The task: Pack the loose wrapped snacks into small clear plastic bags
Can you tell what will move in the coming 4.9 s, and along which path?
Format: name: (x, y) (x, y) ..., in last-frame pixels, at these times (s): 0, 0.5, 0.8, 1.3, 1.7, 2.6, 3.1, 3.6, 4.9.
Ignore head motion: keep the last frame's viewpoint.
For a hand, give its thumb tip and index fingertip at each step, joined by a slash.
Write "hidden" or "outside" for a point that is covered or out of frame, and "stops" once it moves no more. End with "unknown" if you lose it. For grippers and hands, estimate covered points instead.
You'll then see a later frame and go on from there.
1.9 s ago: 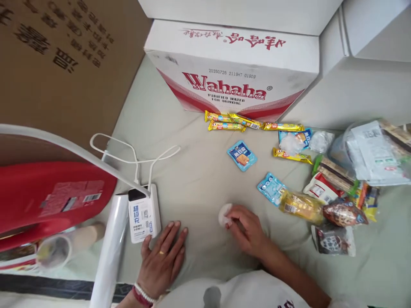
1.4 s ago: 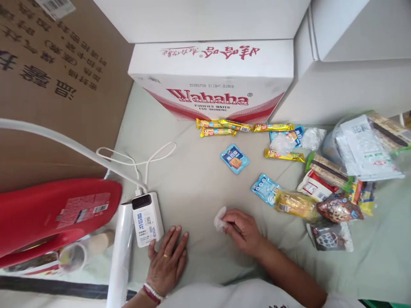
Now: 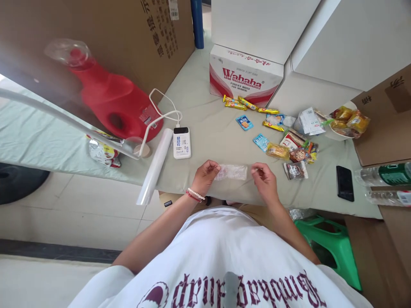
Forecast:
clear plastic bag: (232, 173) (226, 170) (234, 165) (235, 180) (232, 179) (238, 153) (230, 165) (228, 170) (230, 182)
left hand: (223, 167)/(218, 170) (215, 165)/(217, 168) (227, 178)/(229, 178) (220, 167)/(217, 173) (222, 170)/(219, 176) (226, 174)/(224, 176) (218, 175)/(217, 178) (223, 174)/(223, 180) unknown
right hand: (248, 171)/(248, 168) (241, 162)/(239, 169) (232, 165)/(235, 171) (250, 171)/(252, 176) (245, 179)/(245, 176) (230, 176)/(230, 177) (239, 180)/(240, 181) (228, 170)/(226, 171) (240, 174)/(238, 173)

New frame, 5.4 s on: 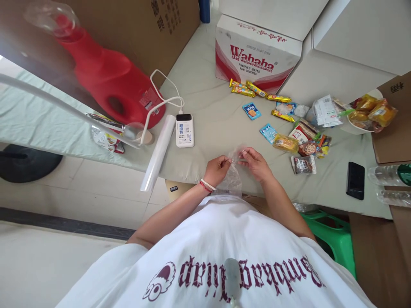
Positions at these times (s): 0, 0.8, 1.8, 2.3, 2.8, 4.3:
clear plastic bag: (234, 173) (236, 169) (242, 167) (257, 154) (261, 153) (251, 157)
left hand: (232, 162)/(230, 166) (227, 153)/(226, 159) (231, 168)/(231, 169) (235, 163)/(236, 166) (248, 159)/(245, 162) (238, 153)/(237, 154)
right hand: (244, 152)/(244, 153) (240, 168)/(244, 159) unknown

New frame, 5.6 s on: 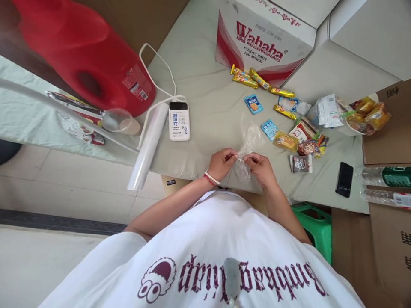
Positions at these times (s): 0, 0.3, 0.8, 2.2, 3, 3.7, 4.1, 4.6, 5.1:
clear plastic bag: (246, 149) (239, 143) (238, 139) (234, 155) (234, 154) (229, 159) (237, 155) (236, 148) (229, 146)
left hand: (238, 157)/(237, 158) (232, 148)/(227, 151) (238, 157)/(236, 161) (219, 149)/(216, 156) (213, 127)/(214, 140) (215, 133)/(215, 138) (222, 135)/(220, 147) (217, 147)/(217, 139) (213, 164)/(218, 147)
right hand: (243, 157)/(245, 162) (246, 155)/(246, 158) (243, 153)/(244, 161) (253, 146)/(254, 149) (257, 142)/(255, 145) (248, 142)/(248, 142) (256, 134)/(260, 138) (261, 132)/(261, 133) (242, 155)/(238, 155)

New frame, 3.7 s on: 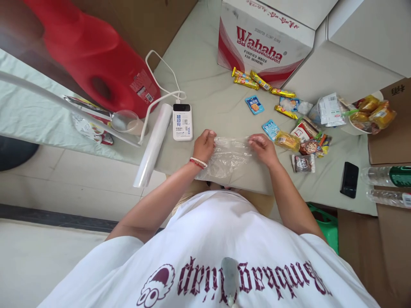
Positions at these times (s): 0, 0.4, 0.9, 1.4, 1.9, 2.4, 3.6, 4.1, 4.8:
clear plastic bag: (230, 157) (238, 154) (237, 147) (230, 145) (239, 142) (232, 149) stops
blue snack packet with orange picture: (254, 104) (254, 104) (254, 104) (254, 104) (254, 104) (254, 104) (248, 99) (284, 102) (287, 103)
left hand: (216, 133)/(216, 138) (222, 135)/(221, 147) (218, 146)/(218, 138) (215, 163)/(219, 147) (209, 159)/(214, 161) (212, 155)/(218, 153) (215, 162)/(218, 148) stops
right hand: (248, 141)/(249, 142) (257, 133)/(261, 137) (261, 132)/(262, 133) (243, 154)/(239, 154) (271, 168)/(269, 167) (274, 164)/(265, 154) (243, 111)/(252, 99) (281, 109)/(285, 104) (288, 116)/(289, 96)

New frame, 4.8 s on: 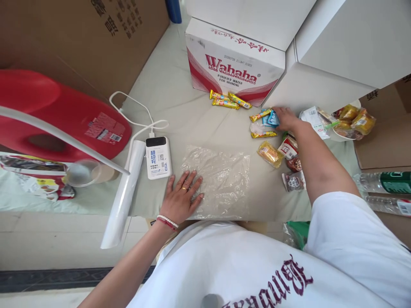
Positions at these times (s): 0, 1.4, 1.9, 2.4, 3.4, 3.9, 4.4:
blue snack packet with orange picture: (271, 119) (266, 115) (208, 181) (211, 182) (220, 182) stops
light blue snack packet: hidden hidden (207, 181) (211, 182) (219, 181) stops
left hand: (200, 194)/(202, 178) (202, 196)/(202, 178) (206, 198)/(200, 174) (206, 198)/(196, 172) (191, 222)/(194, 194) (196, 202)/(194, 179) (189, 174)/(189, 168)
right hand: (273, 130)/(272, 111) (257, 125)/(271, 111) (215, 188)/(204, 163) (216, 190)/(209, 166) (238, 214)/(234, 212) (236, 179)/(239, 180) (240, 169)/(242, 171)

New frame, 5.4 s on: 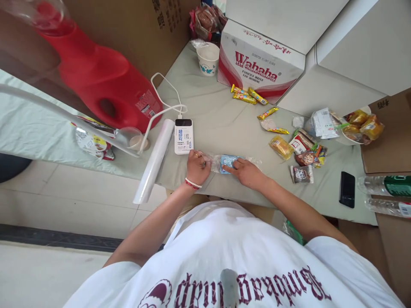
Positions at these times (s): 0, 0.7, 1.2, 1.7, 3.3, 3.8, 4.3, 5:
clear plastic bag: (231, 163) (232, 164) (244, 163) (239, 162) (305, 147) stops
blue snack packet with orange picture: (228, 163) (230, 163) (241, 163) (238, 162) (305, 147) stops
light blue snack packet: (228, 163) (230, 164) (241, 163) (238, 162) hidden hidden hidden hidden
white paper cup with plastic in it: (208, 59) (208, 59) (208, 59) (208, 59) (208, 59) (208, 59) (208, 55) (238, 145)
left hand: (209, 161)/(213, 165) (210, 164)/(205, 160) (236, 162)/(237, 165) (237, 163)/(238, 165) (213, 187)/(212, 186) (216, 102)/(218, 99) (208, 69)/(209, 70) (226, 159)/(233, 158)
right hand: (236, 171)/(224, 168) (237, 173)/(223, 167) (246, 171)/(242, 166) (245, 159)/(246, 160) (318, 143)/(317, 143) (265, 169)/(263, 164) (265, 170)/(262, 164) (267, 125)/(265, 122)

